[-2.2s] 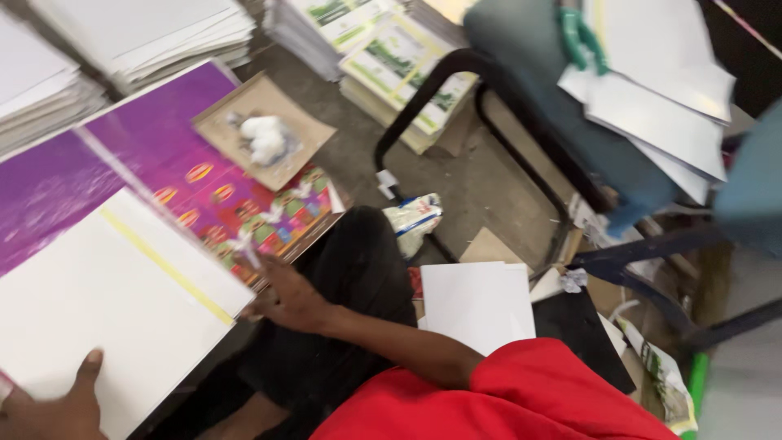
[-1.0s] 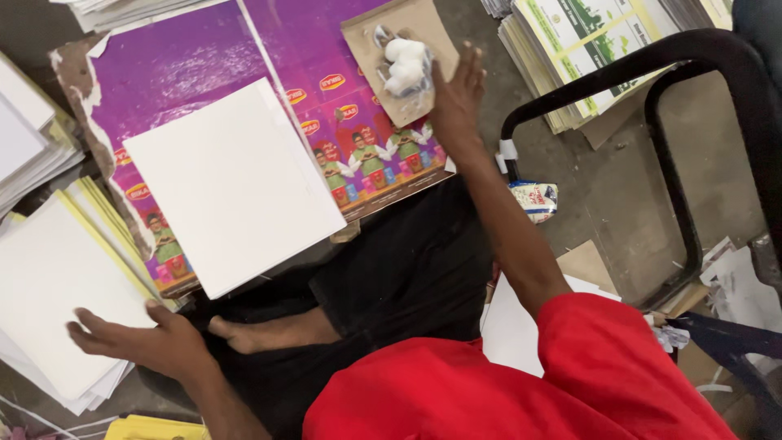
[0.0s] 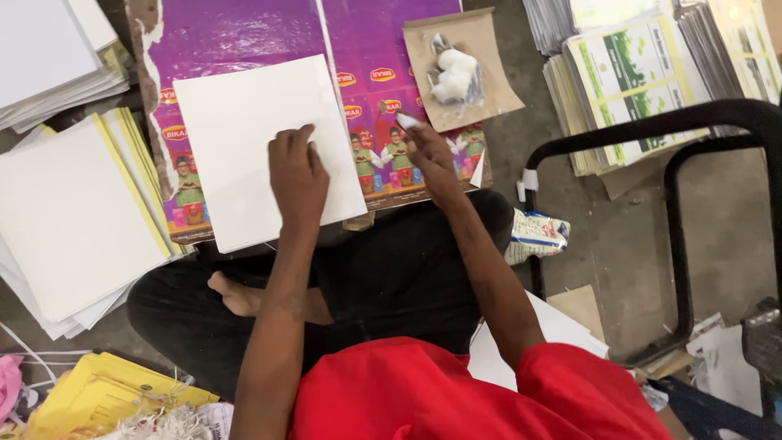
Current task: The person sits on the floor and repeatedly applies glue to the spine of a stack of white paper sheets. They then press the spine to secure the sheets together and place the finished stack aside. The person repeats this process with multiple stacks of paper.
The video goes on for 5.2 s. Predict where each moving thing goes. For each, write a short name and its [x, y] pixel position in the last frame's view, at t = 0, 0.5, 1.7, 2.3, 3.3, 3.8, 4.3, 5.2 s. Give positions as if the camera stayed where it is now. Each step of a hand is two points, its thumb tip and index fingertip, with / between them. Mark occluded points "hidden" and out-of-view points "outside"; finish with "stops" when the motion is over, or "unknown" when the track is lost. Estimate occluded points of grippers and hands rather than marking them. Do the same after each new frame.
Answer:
left hand: [310, 147]/[310, 127] [314, 150]/[317, 128] [349, 147]/[316, 134] [349, 154]/[314, 138] [337, 155]/[312, 140] [335, 159]/[321, 123] [332, 159]/[320, 135] [283, 140]/[246, 124]
right hand: [408, 146]/[406, 122] [351, 76]/[327, 53] [408, 211]/[369, 214] [402, 190]/[395, 168] [342, 157]/[376, 94] [323, 76]/[346, 28] [333, 124]/[361, 52] [365, 237]/[415, 181]

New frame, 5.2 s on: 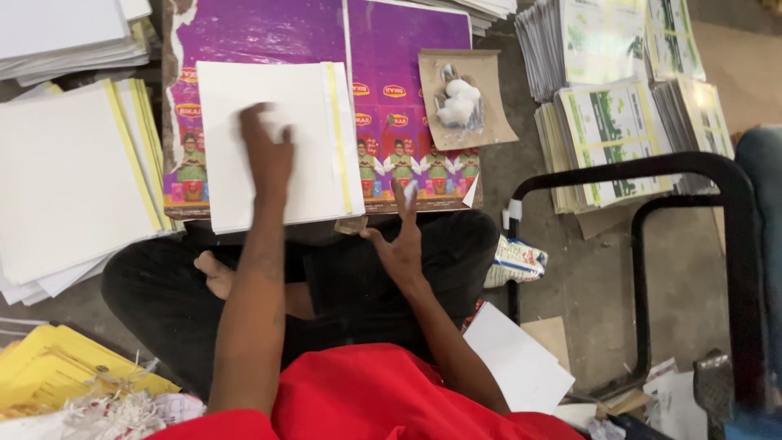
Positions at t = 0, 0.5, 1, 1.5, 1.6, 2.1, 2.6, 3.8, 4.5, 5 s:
white folded paper with yellow spine: [274, 147] [200, 140] [71, 168] [91, 163] stops
white folded paper with yellow spine: hidden [293, 119] [293, 119] [293, 119] [293, 119] [293, 119] [293, 119] [282, 140] [278, 124] [280, 138]
left hand: [295, 131]/[264, 110] [181, 158]/[112, 138] [54, 188]/outside [326, 137]/[327, 118] [329, 139]/[333, 120] [319, 146]/[328, 120] [320, 144]/[329, 118] [343, 142]/[327, 134] [341, 145]/[320, 128] [342, 146]/[327, 121]
right hand: [363, 230]/[417, 182] [373, 234]/[417, 190] [372, 232]/[408, 188] [382, 151]/[384, 117] [377, 129]/[377, 97] [350, 91]/[338, 65] [367, 189]/[345, 164] [393, 204]/[396, 171] [358, 154]/[396, 95] [336, 88]/[361, 41]

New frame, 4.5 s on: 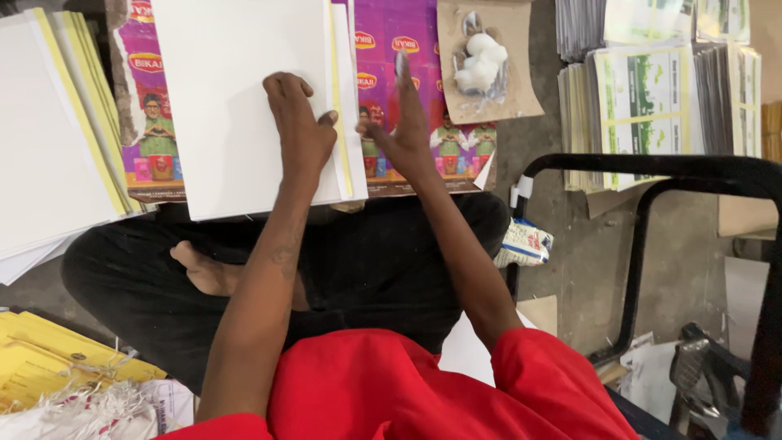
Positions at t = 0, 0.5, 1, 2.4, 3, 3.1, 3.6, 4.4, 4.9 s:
white folded paper with yellow spine: [254, 100] [258, 108] [258, 104] [75, 123] [9, 142] stops
left hand: [334, 118]/[308, 98] [335, 120]/[317, 90] [330, 118]/[329, 87] [45, 147]/outside [178, 134]/[133, 102] [267, 130]/[255, 97] [314, 119]/[321, 94] [311, 118]/[317, 94] [361, 129]/[316, 101]
right hand: [355, 130]/[404, 59] [327, 37]/outside [333, 73]/outside [366, 224]/[407, 188] [380, 213]/[405, 168] [387, 192]/[405, 148] [392, 63]/[352, 14] [383, 163]/[347, 144] [407, 215]/[376, 191]

